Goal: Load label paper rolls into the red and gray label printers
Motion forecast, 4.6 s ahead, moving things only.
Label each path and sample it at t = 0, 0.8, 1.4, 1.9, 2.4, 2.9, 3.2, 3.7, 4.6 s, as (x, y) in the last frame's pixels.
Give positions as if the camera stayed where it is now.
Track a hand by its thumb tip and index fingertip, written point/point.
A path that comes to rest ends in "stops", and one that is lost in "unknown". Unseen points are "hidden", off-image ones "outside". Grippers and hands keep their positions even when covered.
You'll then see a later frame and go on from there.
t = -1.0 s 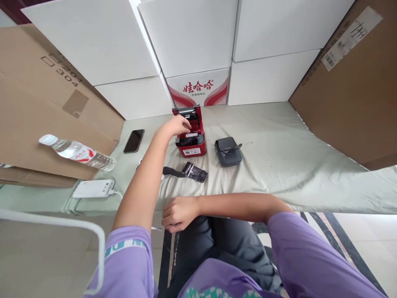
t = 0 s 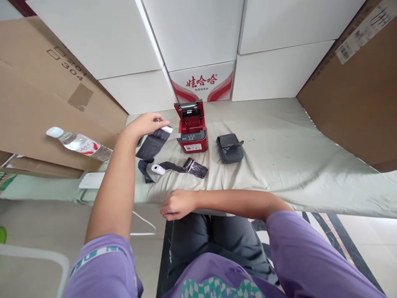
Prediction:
black paper roll with white core and loose tail: (161, 136) (162, 142) (163, 145) stops
shiny black label paper roll: (196, 168) (196, 168) (195, 150) (190, 133) (193, 131) (194, 124) (194, 122) (193, 120) (192, 127)
left hand: (171, 124)/(166, 128) (186, 155)/(178, 156) (190, 143)/(191, 136) (184, 130)/(189, 125) (190, 128)/(191, 129) (191, 117)/(191, 119) (187, 125)/(188, 122) (191, 124)/(190, 121) (186, 127)/(189, 122)
right hand: (165, 218)/(169, 216) (164, 217)/(168, 215) (164, 217)/(168, 215) (164, 216)/(168, 215) (164, 216)/(167, 215) (159, 211)/(169, 209) (182, 125)/(184, 134) (200, 106)/(189, 95) (203, 105)/(192, 100)

